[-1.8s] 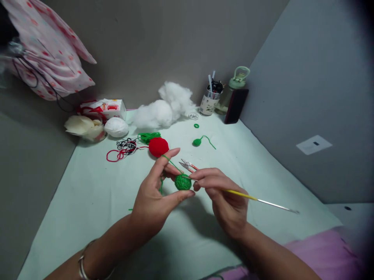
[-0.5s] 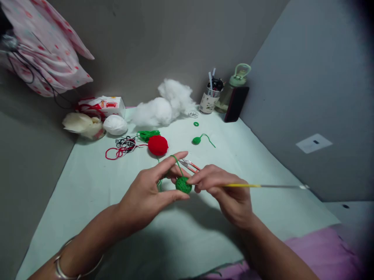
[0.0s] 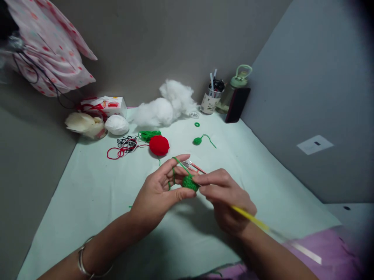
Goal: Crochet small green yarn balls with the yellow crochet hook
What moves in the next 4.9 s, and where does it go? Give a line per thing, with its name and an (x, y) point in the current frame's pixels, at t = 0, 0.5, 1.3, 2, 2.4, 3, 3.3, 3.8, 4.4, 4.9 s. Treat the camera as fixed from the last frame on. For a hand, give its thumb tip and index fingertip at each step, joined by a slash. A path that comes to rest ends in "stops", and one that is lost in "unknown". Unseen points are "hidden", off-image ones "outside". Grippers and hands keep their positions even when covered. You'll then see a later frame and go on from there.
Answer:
green crocheted ball: (190, 184) (193, 185) (187, 181) (186, 177) (193, 182) (192, 185) (184, 180) (192, 187) (193, 188) (188, 188)
yellow crochet hook: (248, 217) (236, 233) (251, 204) (230, 162) (228, 169) (220, 218) (236, 166) (220, 203) (227, 178) (229, 213)
left hand: (200, 191)/(190, 156) (206, 191)/(192, 157) (193, 184)/(193, 157) (191, 179)/(194, 161) (190, 175)/(201, 165) (194, 176)/(197, 161) (187, 170)/(195, 162) (194, 178)/(193, 159) (197, 183)/(201, 163) (190, 174)/(197, 163)
right hand: (212, 192)/(198, 189) (196, 199)/(195, 190) (212, 189)/(206, 184) (213, 165)/(207, 169) (204, 167)/(198, 167) (199, 183)/(189, 180) (215, 165)/(210, 166) (198, 180)/(188, 177) (201, 174)/(195, 173) (201, 183)/(190, 179)

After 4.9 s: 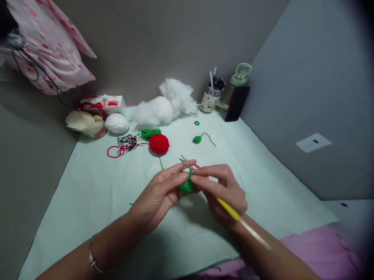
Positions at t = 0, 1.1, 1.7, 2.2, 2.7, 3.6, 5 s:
green crocheted ball: (188, 185) (186, 189) (189, 190) (190, 189) (186, 190) (185, 186) (179, 191)
yellow crochet hook: (227, 208) (219, 202) (211, 210) (221, 175) (219, 202) (225, 162) (222, 162)
left hand: (190, 171)/(197, 161) (191, 171)/(192, 158) (193, 173)/(191, 157) (195, 177)/(192, 159) (192, 169)/(193, 159) (193, 171)/(189, 157) (193, 170)/(192, 159)
right hand: (200, 180)/(190, 176) (195, 181)/(185, 178) (194, 181)/(182, 177) (200, 172)/(194, 171) (196, 179)/(186, 174) (205, 165)/(200, 164) (203, 165)/(197, 166)

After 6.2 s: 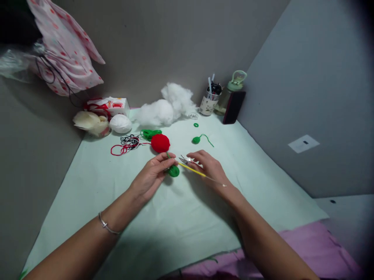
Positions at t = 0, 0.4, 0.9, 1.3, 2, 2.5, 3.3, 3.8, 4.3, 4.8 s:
green crocheted ball: (174, 171) (148, 189) (149, 186) (160, 189) (167, 198) (160, 179) (159, 183) (161, 187) (163, 191) (162, 170)
yellow crochet hook: (195, 171) (140, 226) (141, 206) (149, 212) (153, 214) (162, 186) (200, 151) stops
orange thread snips: (191, 163) (190, 156) (172, 173) (168, 182) (166, 202) (168, 196) (174, 193) stops
left hand: (177, 159)/(173, 156) (146, 183)/(143, 177) (145, 173)/(138, 172) (158, 179)/(152, 178) (163, 183)/(155, 181) (169, 168)/(161, 166) (170, 178)/(173, 178) (169, 182)/(172, 190) (171, 187)/(170, 195) (167, 167)/(168, 168)
right hand: (188, 164)/(184, 159) (197, 161)/(190, 162) (168, 180)/(164, 173) (162, 191)/(163, 183) (165, 216)/(165, 212) (164, 197)/(160, 194) (179, 169)/(174, 162) (183, 166)/(184, 182) (180, 169)/(187, 183) (196, 148)/(197, 159)

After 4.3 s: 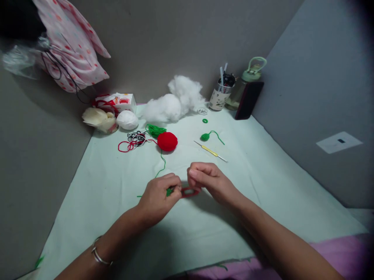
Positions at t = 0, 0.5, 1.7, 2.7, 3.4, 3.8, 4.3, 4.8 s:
green crocheted ball: (169, 191) (169, 169) (173, 175) stops
left hand: (179, 187)/(177, 196) (174, 166)/(175, 167) (180, 179)/(172, 171) (180, 176)/(180, 177) (181, 177)/(179, 177) stops
right hand: (188, 169)/(196, 185) (207, 146)/(207, 158) (178, 175)/(181, 184) stops

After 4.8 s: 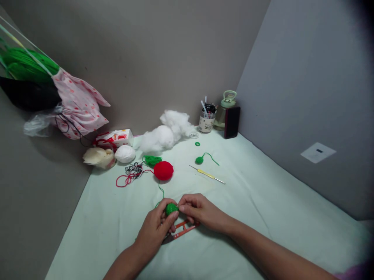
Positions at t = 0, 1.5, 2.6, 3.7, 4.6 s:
green crocheted ball: (171, 209) (171, 209) (174, 214) (172, 217) (180, 192)
left hand: (179, 210)/(178, 210) (180, 209)/(178, 210) (181, 211)/(179, 227) (180, 210)/(180, 230) (175, 208)/(173, 197)
right hand: (176, 208)/(181, 215) (176, 209)/(180, 215) (174, 224)/(163, 223) (176, 225)/(164, 214) (183, 193)/(185, 196)

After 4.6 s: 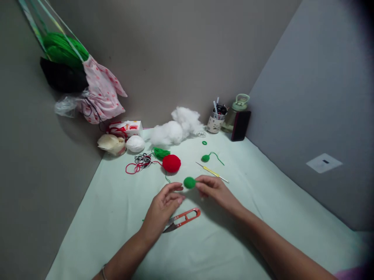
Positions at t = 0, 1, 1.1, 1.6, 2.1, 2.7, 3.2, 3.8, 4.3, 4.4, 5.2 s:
green crocheted ball: (189, 183) (219, 137) (221, 136) (220, 139) (218, 143) (219, 143) (222, 140) (202, 173) (184, 198) (184, 199) (181, 200)
green crocheted ball: (206, 158) (210, 147) (210, 147) (210, 147) (207, 152) stops
left hand: (184, 197)/(181, 187) (180, 197)/(179, 195) (180, 197)/(179, 195) (180, 197)/(179, 195) (181, 198)/(180, 196) (181, 197)/(180, 196) (181, 197)/(180, 196) (181, 194)/(179, 189) (188, 199)/(187, 190) stops
right hand: (192, 184)/(192, 188) (217, 138)/(218, 141) (219, 138)/(221, 137) (209, 149)/(208, 146) (206, 148)/(208, 153) (218, 141)/(219, 137) (220, 139)/(218, 139) (201, 175)/(195, 171) (183, 202)/(175, 198) (183, 203)/(176, 198) (181, 199)/(175, 199)

